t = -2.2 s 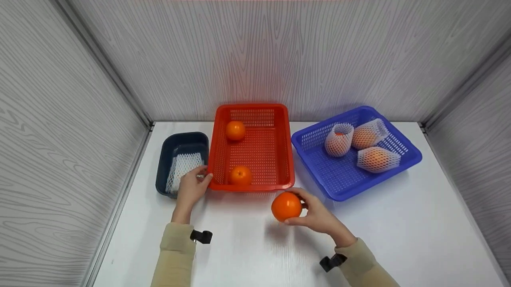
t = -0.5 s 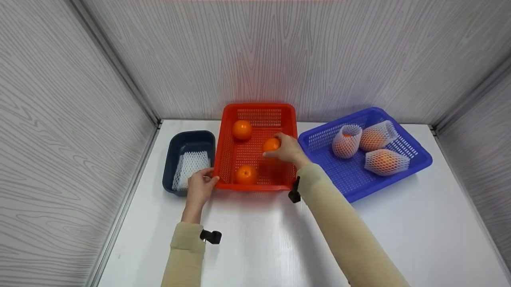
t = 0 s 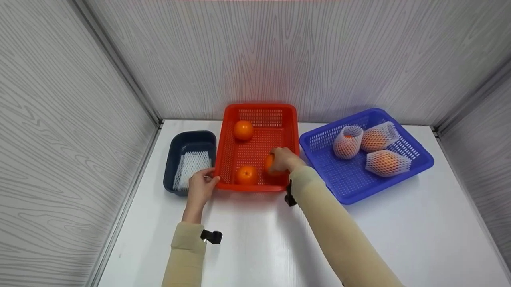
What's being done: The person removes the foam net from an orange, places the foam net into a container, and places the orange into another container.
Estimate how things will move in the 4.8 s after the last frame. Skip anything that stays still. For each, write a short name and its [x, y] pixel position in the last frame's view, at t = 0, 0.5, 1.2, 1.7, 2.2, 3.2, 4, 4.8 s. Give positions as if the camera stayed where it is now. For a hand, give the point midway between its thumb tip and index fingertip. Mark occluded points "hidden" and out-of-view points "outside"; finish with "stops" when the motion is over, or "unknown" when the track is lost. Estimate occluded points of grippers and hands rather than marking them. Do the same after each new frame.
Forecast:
orange: [272, 164] [268, 164] [251, 157] [243, 155] stops
left hand: [214, 169] [214, 169] [214, 169] [214, 169] [213, 169] [253, 178] [283, 188] [301, 200]
right hand: [266, 160] [267, 158] [253, 157] [247, 158] [257, 152] [313, 147] [355, 137] [341, 146]

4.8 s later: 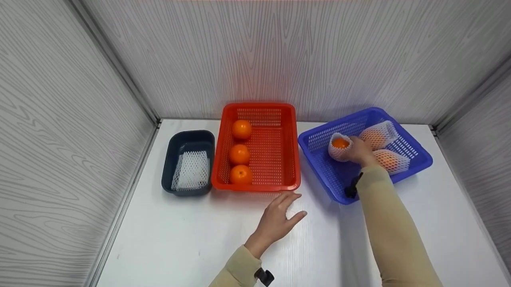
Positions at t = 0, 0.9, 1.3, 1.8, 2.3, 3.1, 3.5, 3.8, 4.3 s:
orange: [341, 147] [339, 158] [340, 152] [328, 166] [315, 202] [292, 222] [289, 223] stops
white foam net: [340, 147] [338, 158] [338, 152] [327, 166] [315, 202] [292, 222] stops
left hand: [300, 200] [312, 203] [312, 201] [300, 202] [293, 207] [285, 214] [281, 214] [283, 213] [280, 211]
right hand: [340, 145] [334, 152] [334, 144] [322, 161] [309, 192] [289, 210] stops

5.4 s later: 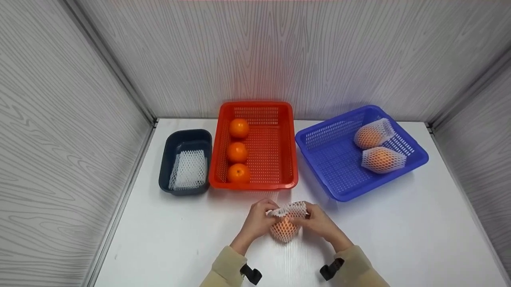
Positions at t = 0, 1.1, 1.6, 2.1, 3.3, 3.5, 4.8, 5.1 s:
white foam net: [286, 221] [288, 220] [288, 213] [287, 212] [280, 201] [274, 195] [188, 165] [187, 166]
left hand: [278, 212] [279, 210] [281, 208] [277, 208] [271, 197] [264, 192] [174, 159] [172, 158]

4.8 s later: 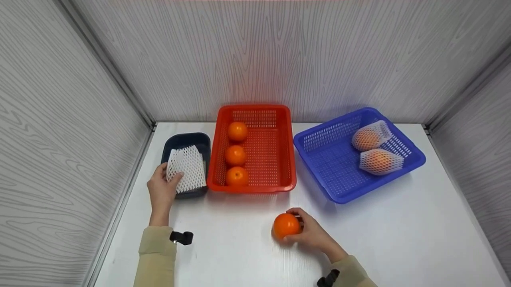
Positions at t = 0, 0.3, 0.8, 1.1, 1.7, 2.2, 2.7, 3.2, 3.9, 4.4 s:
orange: [287, 227] [287, 227] [287, 227] [286, 227] [287, 226] [287, 224] [286, 220] [283, 211] [279, 179] [268, 156]
left hand: [173, 163] [171, 161] [185, 168] [189, 174] [188, 172] [188, 170] [200, 171] [207, 176] stops
right hand: [282, 220] [283, 221] [282, 221] [282, 221] [283, 220] [283, 218] [282, 214] [279, 206] [276, 175] [264, 151]

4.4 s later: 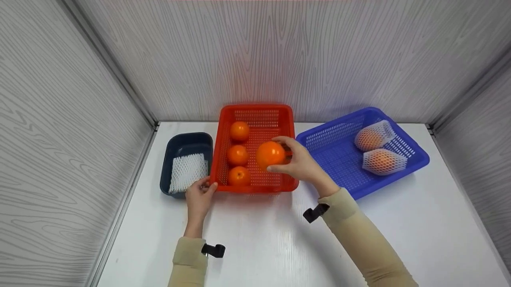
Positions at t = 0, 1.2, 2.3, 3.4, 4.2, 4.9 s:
orange: [271, 155] [267, 151] [269, 171] [264, 176] stops
left hand: [210, 176] [210, 176] [210, 176] [210, 175] [223, 176] [265, 186]
right hand: [266, 151] [260, 146] [259, 164] [269, 154] [310, 160] [342, 147]

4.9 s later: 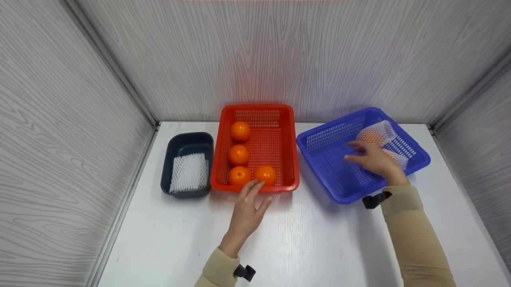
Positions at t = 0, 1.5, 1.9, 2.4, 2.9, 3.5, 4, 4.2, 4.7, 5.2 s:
orange in white foam net: [386, 161] [373, 164] [367, 167] [364, 168] [366, 170] [352, 157] [334, 169] [322, 177] [300, 190] [285, 206]
left hand: [266, 186] [320, 199] [322, 188] [321, 186] [323, 187] [321, 189] [307, 190] [298, 188] [283, 194] [277, 202]
right hand: [343, 147] [362, 149] [364, 156] [358, 158] [356, 158] [346, 146] [328, 157] [319, 167] [300, 187] [284, 208]

